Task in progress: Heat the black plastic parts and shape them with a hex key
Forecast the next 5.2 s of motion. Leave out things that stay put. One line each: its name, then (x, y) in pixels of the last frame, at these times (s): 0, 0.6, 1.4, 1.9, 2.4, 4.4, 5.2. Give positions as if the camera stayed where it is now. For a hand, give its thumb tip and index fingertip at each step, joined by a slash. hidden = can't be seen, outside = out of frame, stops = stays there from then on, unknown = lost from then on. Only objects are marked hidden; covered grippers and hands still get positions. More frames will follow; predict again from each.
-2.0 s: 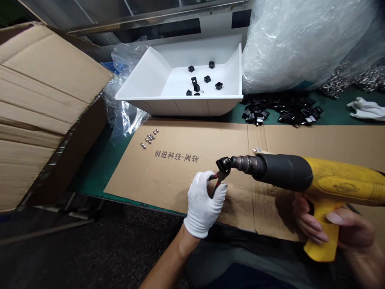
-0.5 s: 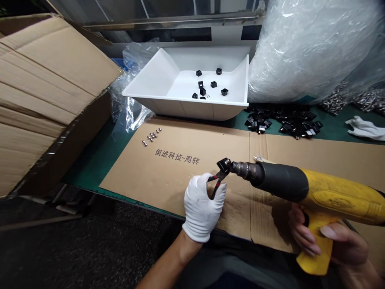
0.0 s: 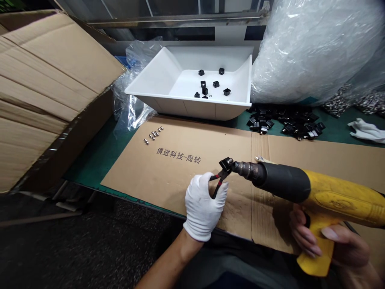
yellow heat gun: (318, 193) (316, 193) (305, 193) outside hidden hidden hidden
red-handled pliers: (220, 179) (219, 178) (208, 176) hidden hidden (211, 239) (213, 238)
black plastic part: (226, 164) (225, 164) (212, 159) hidden hidden (222, 223) (226, 225)
metal hex key: hidden hidden (373, 216) (373, 216) (373, 216) (250, 201) (224, 206)
right hand: (328, 232)/(304, 224) (326, 231)/(301, 221) (328, 232)/(298, 222) outside unknown

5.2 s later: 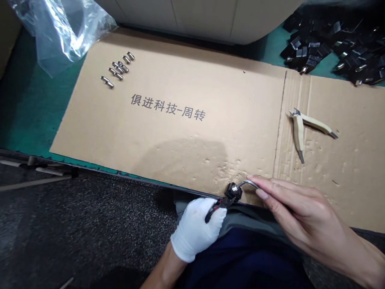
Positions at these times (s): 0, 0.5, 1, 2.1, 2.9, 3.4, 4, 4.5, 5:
red-handled pliers: (219, 206) (219, 205) (218, 204) (222, 199) (223, 197) (224, 198) (225, 201) (222, 202) (221, 202)
black plastic part: (233, 192) (233, 191) (232, 190) (229, 185) (227, 183) (227, 183) (231, 185) (234, 186) (235, 190)
metal hex key: (251, 184) (252, 187) (250, 189) (248, 191) (247, 196) (244, 197) (248, 197) (258, 198) (270, 202)
left hand: (221, 207)/(218, 215) (221, 207)/(218, 216) (221, 205)/(221, 215) (222, 204)/(227, 216) (223, 204)/(226, 220) (224, 205)/(230, 219) (225, 205)/(229, 215) (223, 204)/(223, 213) (223, 205)/(215, 214)
right hand: (265, 199)/(249, 181) (263, 202)/(246, 184) (258, 202)/(246, 185) (250, 206)/(245, 185) (245, 204)/(246, 187) (241, 205)/(247, 190) (248, 206)/(251, 189) (258, 204)/(251, 187) (267, 199)/(253, 184)

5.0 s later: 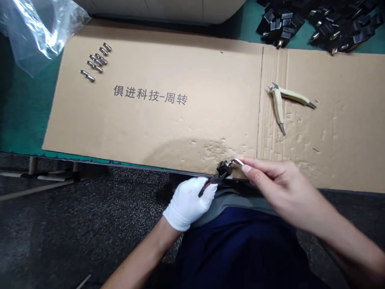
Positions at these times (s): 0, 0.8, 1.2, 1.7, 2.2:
black plastic part: (224, 169) (220, 166) (218, 167) stops
metal hex key: (240, 163) (242, 158) (241, 158) (245, 154) (253, 162)
small metal insert: (230, 164) (231, 162) (229, 160) (232, 156) (240, 166)
left hand: (212, 184)/(207, 193) (210, 183)/(208, 193) (210, 182)/(212, 191) (211, 182)/(213, 191) (210, 183)/(213, 188)
right hand: (247, 168)/(235, 158) (247, 160)/(235, 167) (245, 158)/(237, 169) (250, 158)/(236, 157) (256, 168)/(242, 163)

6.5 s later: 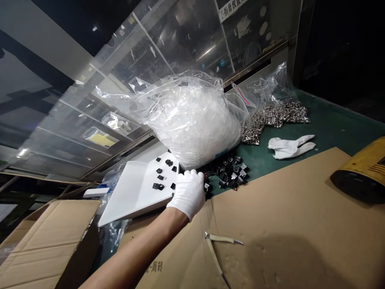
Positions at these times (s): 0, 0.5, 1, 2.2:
red-handled pliers: (202, 173) (203, 173) (189, 258) hidden
left hand: (199, 187)/(199, 184) (195, 183)/(198, 183) (195, 279)/outside unknown

